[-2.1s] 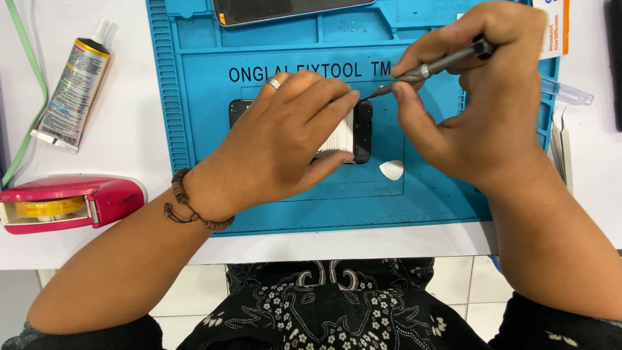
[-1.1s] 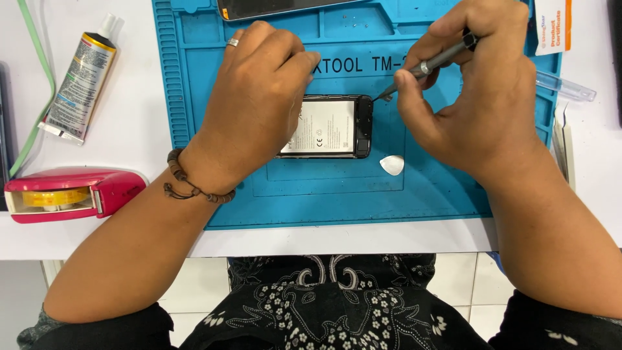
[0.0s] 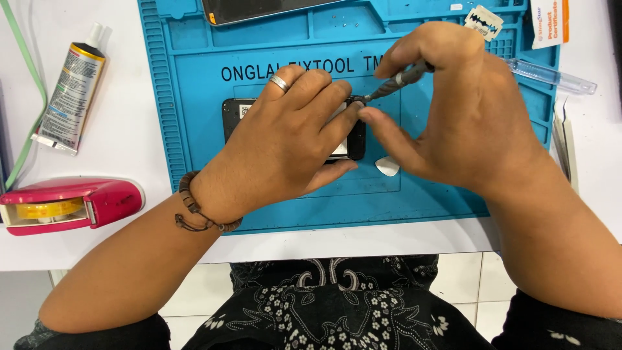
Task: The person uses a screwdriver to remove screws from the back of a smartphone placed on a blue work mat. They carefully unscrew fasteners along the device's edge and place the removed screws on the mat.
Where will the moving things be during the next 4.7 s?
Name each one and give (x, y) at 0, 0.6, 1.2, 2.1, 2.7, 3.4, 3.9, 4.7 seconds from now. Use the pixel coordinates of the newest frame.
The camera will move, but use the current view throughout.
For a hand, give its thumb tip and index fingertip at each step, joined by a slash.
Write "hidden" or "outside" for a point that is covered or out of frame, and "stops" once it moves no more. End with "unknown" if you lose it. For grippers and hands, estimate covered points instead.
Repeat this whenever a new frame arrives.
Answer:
right hand: (368, 109)/(392, 67) (367, 99)/(404, 61) (378, 96)/(406, 61) (381, 79)/(417, 68) (378, 80)/(417, 65) (386, 89)/(408, 63) (370, 83)/(422, 58) (390, 88)/(405, 68)

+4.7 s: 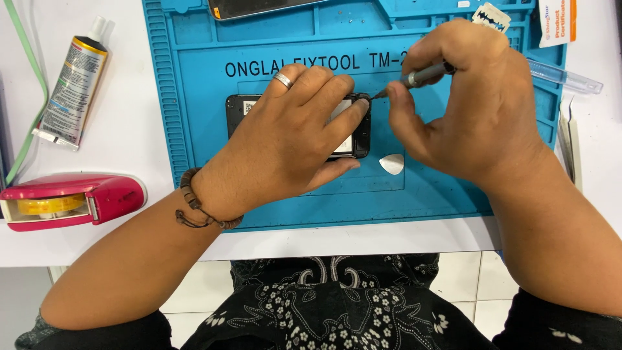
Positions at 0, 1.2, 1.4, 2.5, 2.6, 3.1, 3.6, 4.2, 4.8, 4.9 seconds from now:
right hand: (397, 85)/(412, 65) (397, 84)/(413, 66) (401, 92)/(419, 60) (405, 89)/(422, 67) (405, 98)/(417, 69) (398, 85)/(417, 71) (384, 76)/(433, 63) (383, 75)/(433, 72) (383, 75)/(435, 62) (396, 85)/(418, 78)

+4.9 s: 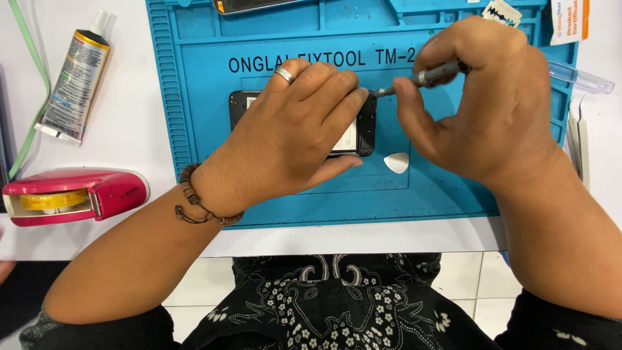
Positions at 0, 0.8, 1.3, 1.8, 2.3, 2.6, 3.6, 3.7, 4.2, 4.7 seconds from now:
gray precision screwdriver: (424, 78) (422, 78) (424, 78) (432, 80) (545, 104) (572, 107) (601, 105) (594, 108) (591, 115) (613, 111)
opened black smartphone with white battery: (302, 123) (302, 123) (303, 123) (316, 122) (388, 123) (409, 119) stops
left hand: (359, 162)/(359, 91) (359, 163)/(359, 91) (356, 164)/(366, 92) (371, 161)/(381, 106) (436, 168)/(476, 114) (462, 167)/(505, 113) (460, 166)/(504, 98) (458, 166)/(503, 102) (459, 167)/(508, 106) (458, 165)/(510, 104)
right hand: (402, 81)/(425, 75) (399, 91)/(428, 56) (411, 87)/(426, 60) (417, 82)/(444, 59) (514, 112)/(572, 83) (534, 99)/(595, 92) (561, 91)/outside (564, 89)/(612, 97) (548, 98)/(608, 105) (584, 108)/outside

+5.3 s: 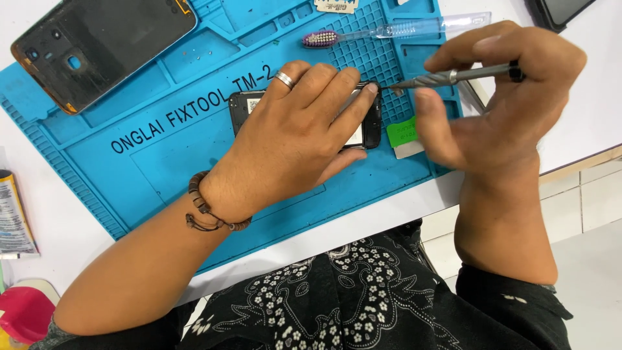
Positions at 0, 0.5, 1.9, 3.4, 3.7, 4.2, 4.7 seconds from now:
gray precision screwdriver: (453, 77) (457, 77) (456, 77) (317, 191) (323, 180) (309, 140) (450, 52)
opened black smartphone with white battery: (305, 120) (306, 119) (291, 124) (292, 168) (299, 167) (292, 139) (291, 142)
left hand: (361, 152)/(370, 87) (362, 152)/(366, 86) (146, 91)/(164, 79) (157, 105)/(157, 95) (159, 103)/(162, 94) (154, 95)/(138, 72) (321, 193)/(302, 148)
right hand: (424, 85)/(490, 52) (441, 74)/(498, 55) (468, 68)/(459, 67) (295, 200)/(283, 143) (302, 196)/(293, 136) (296, 175)/(287, 104) (500, 36)/(442, 7)

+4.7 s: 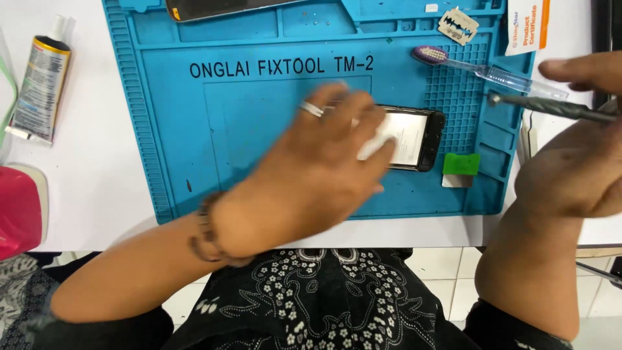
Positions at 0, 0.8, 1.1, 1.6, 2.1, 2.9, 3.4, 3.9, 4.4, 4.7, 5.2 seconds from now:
gray precision screwdriver: (559, 108) (549, 111) (540, 110) (547, 110) (544, 119) (518, 116) (479, 127) (489, 113) (477, 118) (476, 124) (476, 123)
opened black smartphone with white battery: (374, 135) (373, 133) (373, 133) (373, 133) (374, 136) (364, 122) stops
left hand: (382, 191)/(387, 143) (266, 65)/(267, 71) (275, 45)/(278, 61) (286, 41)/(294, 46) (369, 171)/(391, 125) (362, 161)/(380, 112) (377, 159)/(409, 117) (393, 146)/(425, 115) (389, 146)/(421, 117) (397, 145)/(422, 114) (393, 148)/(423, 114)
right hand: outside/(561, 69) (617, 121)/(542, 97) (602, 113)/(540, 94) (608, 117)/(545, 95) (526, 97)/(582, 89) (491, 97)/(542, 93) (440, 123)/(497, 112) (441, 136)/(505, 93) (466, 131)/(505, 112) (446, 121)/(486, 134) (443, 120)/(487, 134)

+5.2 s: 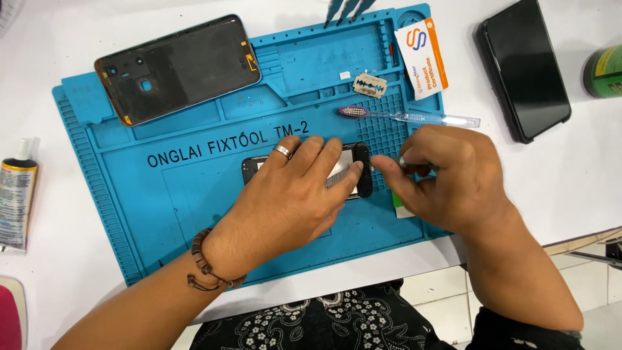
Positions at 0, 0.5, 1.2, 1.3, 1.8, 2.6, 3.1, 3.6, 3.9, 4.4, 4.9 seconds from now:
gray precision screwdriver: (403, 161) (409, 157) (413, 151) (407, 156) (415, 149) (409, 153) (412, 150) (408, 154) (407, 157) (415, 150) (401, 163)
right hand: (376, 163)/(414, 169) (371, 171)/(424, 144) (377, 164)/(425, 137) (378, 162)/(413, 159) (375, 160)/(422, 149) (386, 153)/(420, 152) (380, 151)/(417, 150) (375, 175)/(415, 137) (384, 160)/(417, 160) (377, 155)/(422, 149) (398, 174)/(413, 158)

